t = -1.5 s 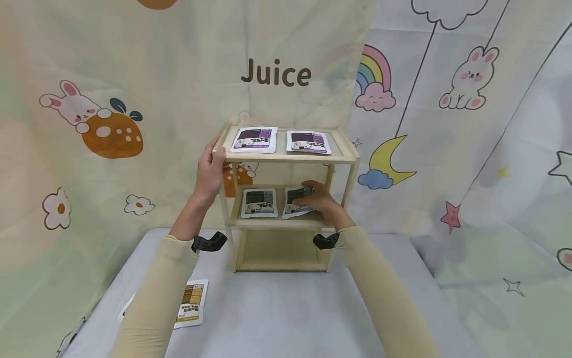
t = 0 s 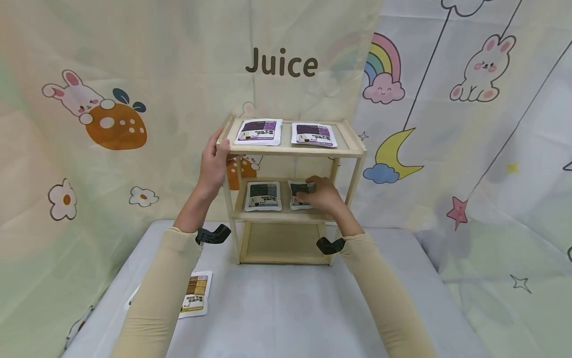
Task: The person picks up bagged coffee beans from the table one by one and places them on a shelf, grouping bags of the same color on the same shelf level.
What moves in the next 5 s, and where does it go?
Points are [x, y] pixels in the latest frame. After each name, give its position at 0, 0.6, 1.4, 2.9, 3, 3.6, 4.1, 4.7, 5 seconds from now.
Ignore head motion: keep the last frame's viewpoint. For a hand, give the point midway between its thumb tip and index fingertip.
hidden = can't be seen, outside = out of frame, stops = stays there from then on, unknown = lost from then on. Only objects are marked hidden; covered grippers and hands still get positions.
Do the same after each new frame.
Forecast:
left hand: [226, 131] [226, 131] [227, 131] [226, 131] [226, 132] [212, 180] [192, 234] [190, 277] [199, 289]
right hand: [304, 187] [309, 203] [378, 142] [358, 139] stops

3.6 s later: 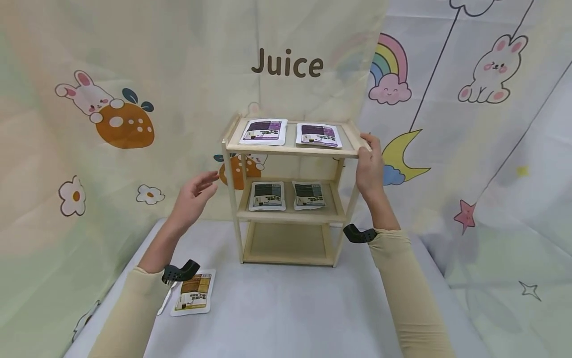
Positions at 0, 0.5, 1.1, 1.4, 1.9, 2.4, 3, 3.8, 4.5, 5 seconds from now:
orange-brown and white coffee bag: [194, 291] [194, 291] [194, 291] [197, 292] [197, 291] [203, 289] [214, 282] [256, 265] [273, 248] [274, 237]
left hand: [217, 179] [197, 233] [194, 275] [202, 287] [198, 289] [201, 284] [218, 276] [259, 259] [278, 241] [277, 231]

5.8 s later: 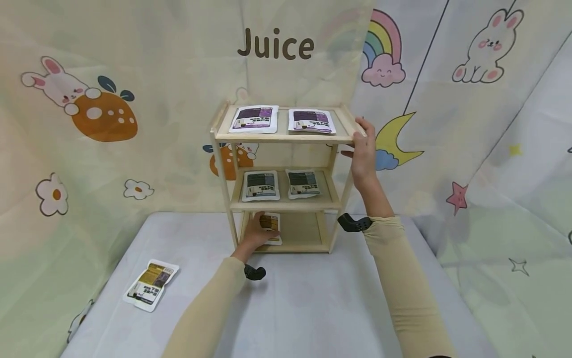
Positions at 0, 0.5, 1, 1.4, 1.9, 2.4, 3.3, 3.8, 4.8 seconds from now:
yellow and white coffee bag: [151, 284] [151, 284] [151, 284] [151, 284] [151, 284] [151, 284] [154, 284] [158, 287] [196, 280]
left hand: [272, 222] [272, 223] [273, 224] [277, 226] [276, 243] [246, 265] [162, 270] [162, 275] [200, 274]

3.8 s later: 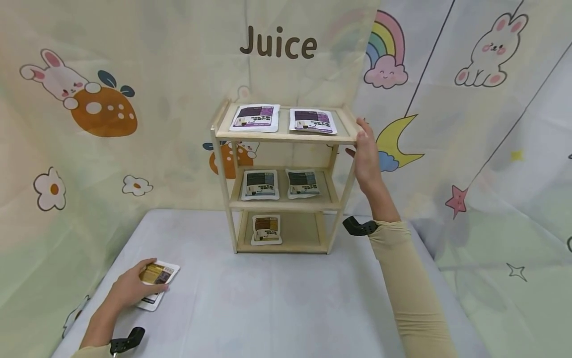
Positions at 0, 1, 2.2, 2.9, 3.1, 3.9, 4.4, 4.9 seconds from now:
yellow and white coffee bag: [155, 284] [194, 278] [271, 264] [296, 239] [297, 236] [303, 231] stops
left hand: [159, 273] [198, 272] [277, 258] [299, 233] [301, 229] [306, 226] stops

